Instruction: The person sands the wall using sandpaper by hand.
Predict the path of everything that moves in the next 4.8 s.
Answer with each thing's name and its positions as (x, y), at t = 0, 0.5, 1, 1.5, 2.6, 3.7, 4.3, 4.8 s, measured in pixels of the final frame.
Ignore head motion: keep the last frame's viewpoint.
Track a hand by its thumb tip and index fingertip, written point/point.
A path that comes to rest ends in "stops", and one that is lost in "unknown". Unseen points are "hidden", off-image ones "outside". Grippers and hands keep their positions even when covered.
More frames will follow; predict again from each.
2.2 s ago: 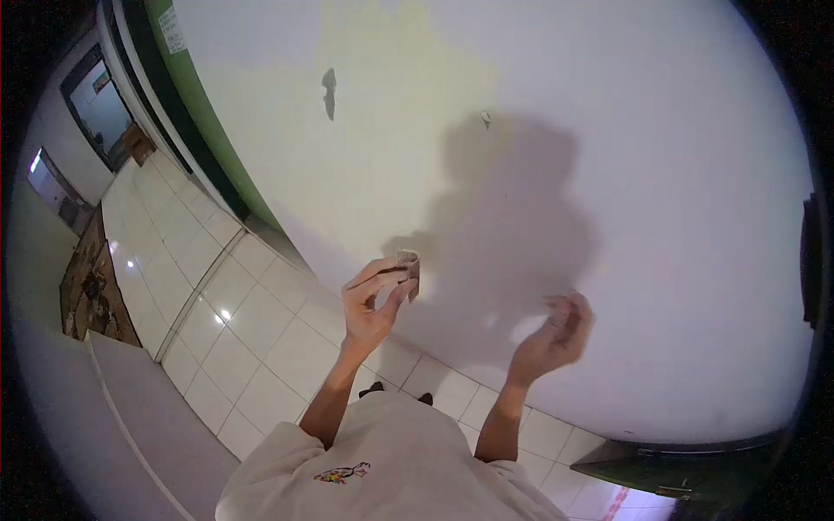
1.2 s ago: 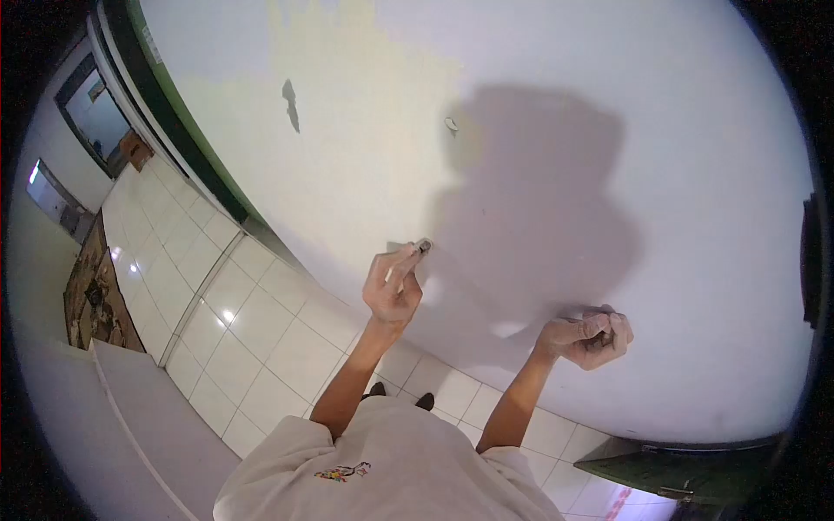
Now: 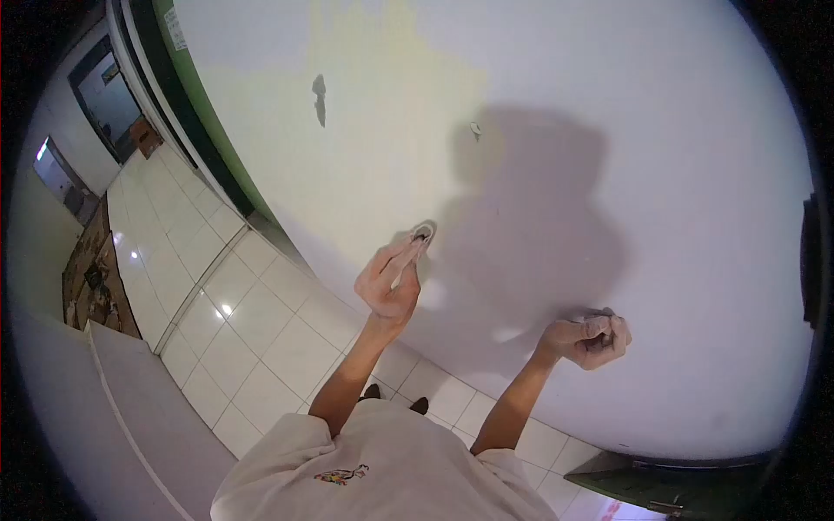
folded piece of sandpaper: (420, 238) (421, 277) (419, 233) (408, 267) (400, 237) (425, 240) (397, 245) (413, 237)
left hand: (412, 249)/(417, 243) (414, 285)/(423, 279) (410, 242)/(418, 234) (404, 278)/(414, 269) (394, 248)/(402, 238) (412, 251)/(423, 241) (394, 256)/(389, 239) (406, 247)/(410, 235)
right hand: (609, 321)/(613, 320) (611, 322)/(614, 317) (555, 296)/(599, 286) (465, 268)/(443, 241) (454, 267)/(447, 248) (464, 271)/(454, 252) stops

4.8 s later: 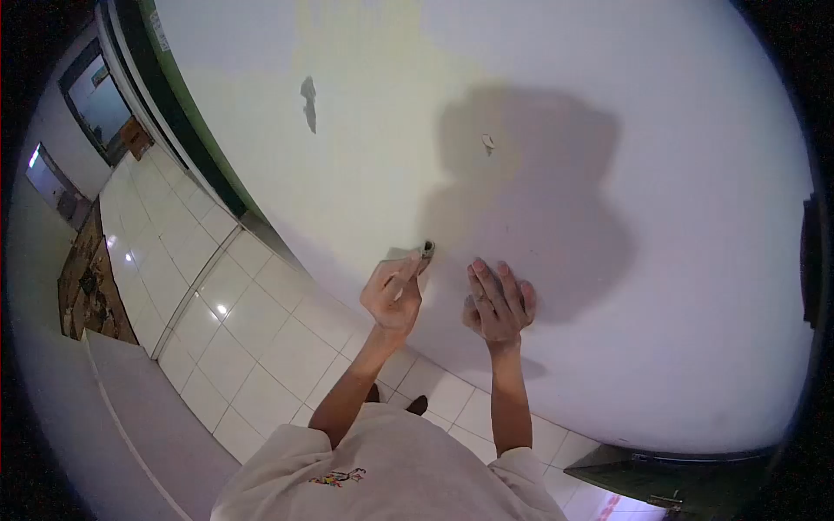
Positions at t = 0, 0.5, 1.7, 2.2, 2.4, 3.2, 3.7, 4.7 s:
folded piece of sandpaper: (422, 254) (423, 257) (431, 261) (407, 270) (435, 234) (402, 290) (428, 246) (430, 250)
left hand: (415, 264)/(420, 254) (406, 269)/(414, 255) (415, 272)/(426, 264) (395, 280)/(402, 272) (415, 243)/(426, 238) (390, 298)/(397, 292) (421, 258)/(419, 242) (430, 266)/(419, 237)

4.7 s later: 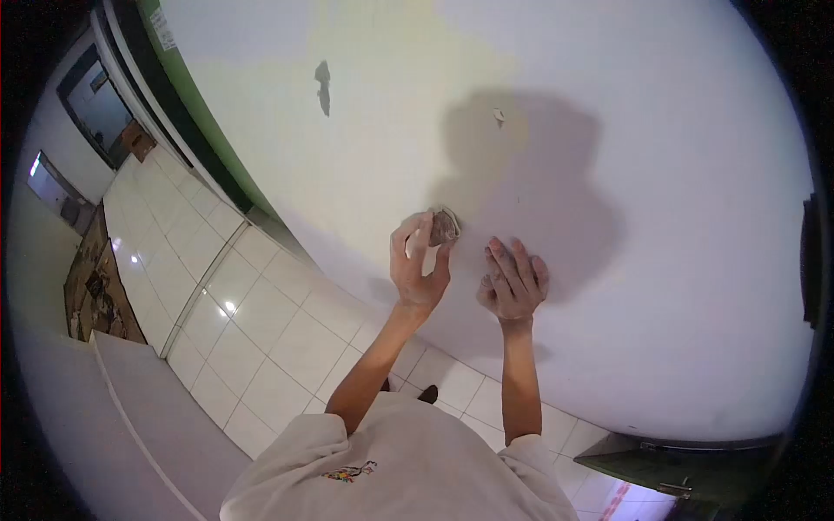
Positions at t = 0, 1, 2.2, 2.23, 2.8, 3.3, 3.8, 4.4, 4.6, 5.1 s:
folded piece of sandpaper: (442, 227) (436, 217) (457, 210) (465, 201) (454, 247) (500, 168) (464, 242) (491, 202) (464, 247) (458, 317)
left hand: (442, 244)/(431, 213) (428, 233)/(427, 210) (440, 228)/(451, 208) (444, 218)/(457, 197) (437, 261)/(453, 244) (457, 193)/(489, 169) (445, 254)/(462, 235) (457, 221)/(484, 205) (448, 255)/(462, 242) (452, 326)/(448, 316)
right hand: (501, 270)/(486, 250) (498, 270)/(486, 252) (500, 271)/(487, 257) (500, 271)/(487, 257) (502, 271)/(487, 252) (501, 275)/(490, 256) (502, 275)/(489, 255) (507, 276)/(493, 256) (506, 278)/(489, 260) (452, 337)/(462, 311)

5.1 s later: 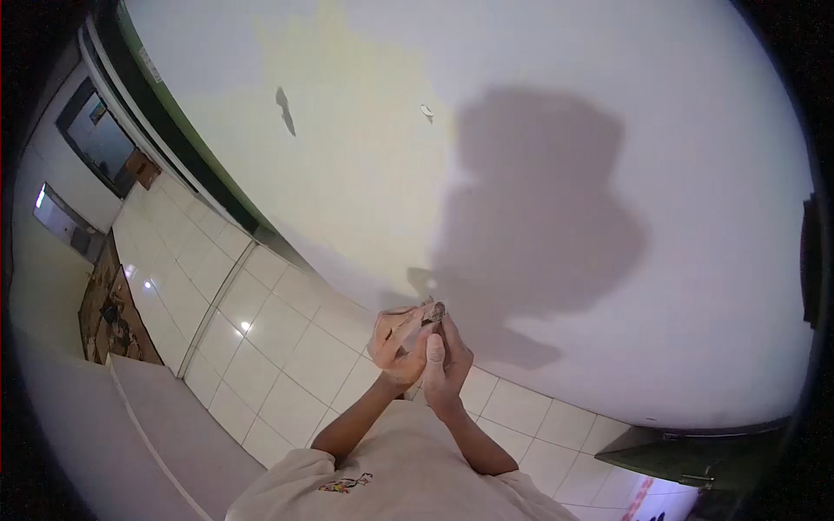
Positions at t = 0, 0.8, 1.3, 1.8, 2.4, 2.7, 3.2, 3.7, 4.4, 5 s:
folded piece of sandpaper: (433, 314) (386, 293) (372, 300) (422, 333) (441, 214) (456, 241) (448, 269) (442, 243) (448, 235) (442, 283)
left hand: (428, 323)/(421, 313) (365, 313)/(361, 305) (353, 293)/(354, 292) (292, 202)/(291, 180) (322, 208)/(333, 207) (319, 207)/(332, 207) (314, 205)/(328, 208) (312, 208)/(328, 207) (311, 208)/(325, 210) (299, 217)/(325, 207)
right hand: (428, 334)/(438, 308) (394, 299)/(387, 292) (371, 312)/(387, 307) (430, 337)/(429, 328) (410, 212)/(432, 220) (441, 233)/(465, 236) (445, 272)/(425, 267) (428, 238)/(449, 239) (439, 223)/(418, 227) (431, 277)/(439, 276)

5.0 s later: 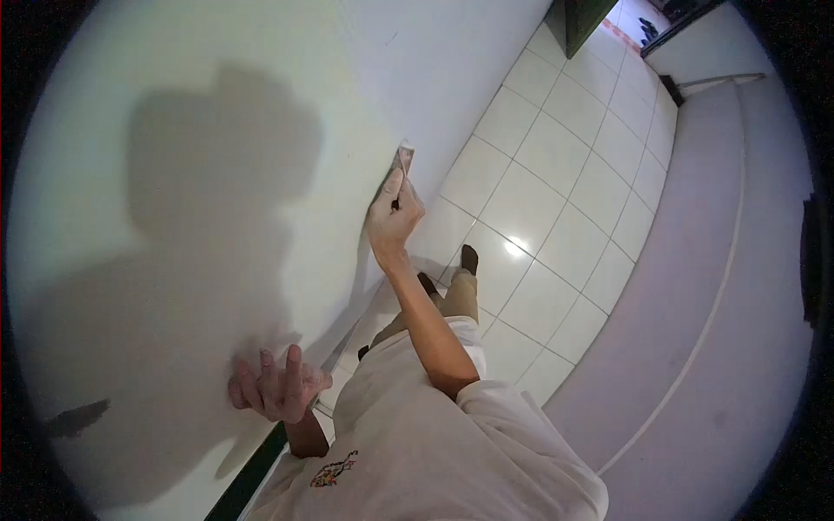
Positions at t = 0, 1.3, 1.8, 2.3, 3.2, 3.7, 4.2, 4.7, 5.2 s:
folded piece of sandpaper: (404, 159) (400, 163) (407, 173) (403, 174) (398, 172) (403, 186) (400, 176) (382, 157) (350, 94)
left hand: (311, 391)/(289, 348) (292, 361)/(294, 351) (294, 370)/(293, 347) (298, 374)/(295, 351) (297, 378)/(293, 351) (304, 386)/(293, 361) (293, 378)/(290, 357) (288, 388)/(289, 370) (291, 392)/(291, 374)
right hand: (396, 173)/(393, 164) (399, 166)/(383, 196) (408, 168)/(394, 200) (400, 177)/(389, 209) (396, 169)/(386, 206) (409, 171)/(395, 200) (402, 163)/(389, 202) (376, 169)/(363, 200) (332, 119)/(320, 153)

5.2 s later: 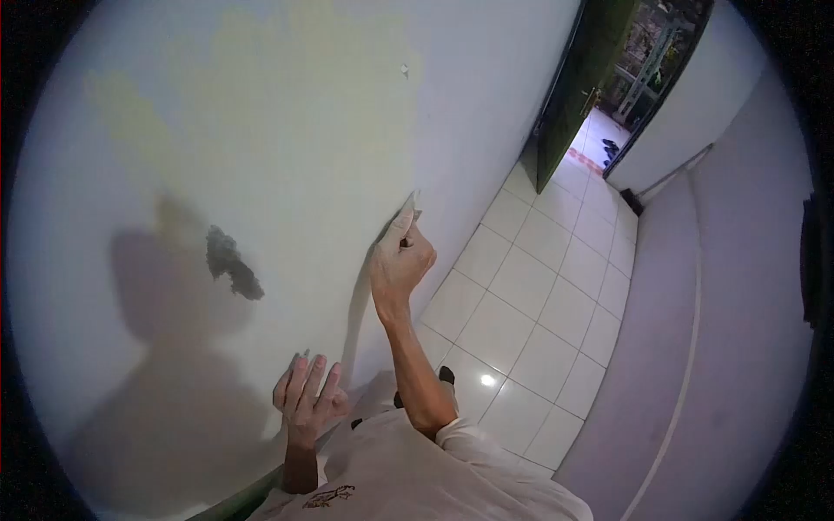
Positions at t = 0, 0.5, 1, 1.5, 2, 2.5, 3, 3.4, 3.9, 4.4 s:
folded piece of sandpaper: (410, 206) (414, 222) (409, 221) (405, 88) (410, 225) (425, 117) (422, 224) (472, 331) (483, 300) (494, 319)
left hand: (326, 389)/(336, 365) (326, 392)/(334, 370) (328, 396)/(333, 377) (327, 404)/(329, 378) (321, 396)/(329, 375) (319, 399)/(324, 374) (323, 368)/(314, 350) (340, 362)/(326, 343) (310, 396)/(269, 390) (305, 401)/(267, 391)
right hand: (404, 214)/(387, 233) (413, 221)/(404, 249) (407, 209)/(401, 241) (392, 123)/(384, 178) (403, 233)/(403, 223) (408, 159)/(418, 124) (422, 243)/(419, 215) (476, 325)/(471, 330) (486, 292)/(478, 295) (495, 313)/(487, 313)

